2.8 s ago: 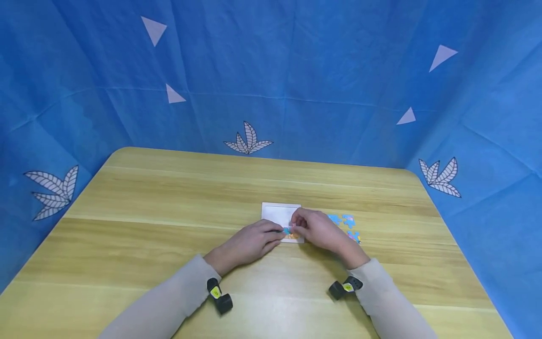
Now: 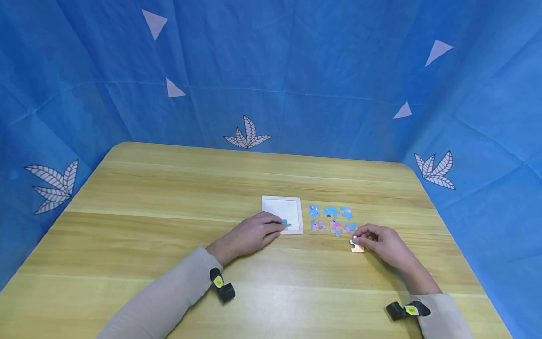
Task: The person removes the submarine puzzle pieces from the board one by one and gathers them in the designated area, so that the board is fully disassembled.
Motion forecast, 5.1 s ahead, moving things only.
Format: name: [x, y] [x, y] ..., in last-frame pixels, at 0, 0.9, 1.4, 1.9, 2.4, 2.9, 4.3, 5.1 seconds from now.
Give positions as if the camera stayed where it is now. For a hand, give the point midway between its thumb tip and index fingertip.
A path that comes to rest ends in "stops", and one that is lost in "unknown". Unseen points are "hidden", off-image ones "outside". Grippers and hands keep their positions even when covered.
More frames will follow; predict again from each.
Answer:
blue edge puzzle piece: [285, 223] [285, 223] [285, 223] [285, 223] [285, 223] [280, 225] [299, 225] [321, 231]
right hand: [355, 238] [352, 236] [332, 228] [306, 223] [290, 223] [284, 223] [301, 219] [322, 225]

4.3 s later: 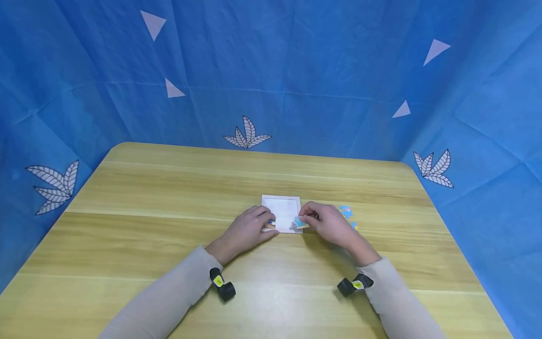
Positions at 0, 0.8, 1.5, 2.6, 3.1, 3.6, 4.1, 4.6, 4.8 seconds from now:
blue edge puzzle piece: [299, 223] [321, 229] [336, 237] [339, 244] stops
right hand: [301, 218] [321, 224] [335, 232] [340, 238] [340, 238] [337, 234] [320, 229] [300, 222] [292, 220]

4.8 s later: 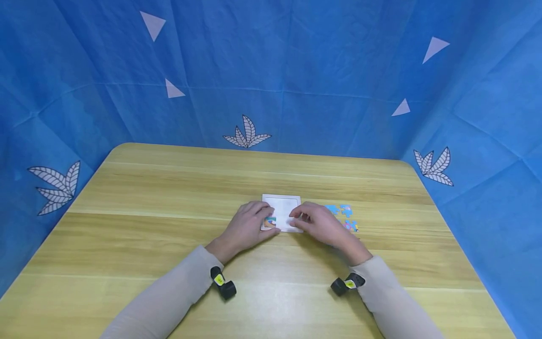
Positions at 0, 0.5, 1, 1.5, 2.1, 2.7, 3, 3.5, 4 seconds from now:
blue and orange striped puzzle piece: [270, 222] [270, 222] [269, 222] [269, 222] [270, 222] [283, 220] [294, 221] [315, 224] [319, 231]
right hand: [292, 219] [278, 216] [272, 216] [271, 216] [272, 216] [284, 210] [296, 211] [315, 215] [317, 222]

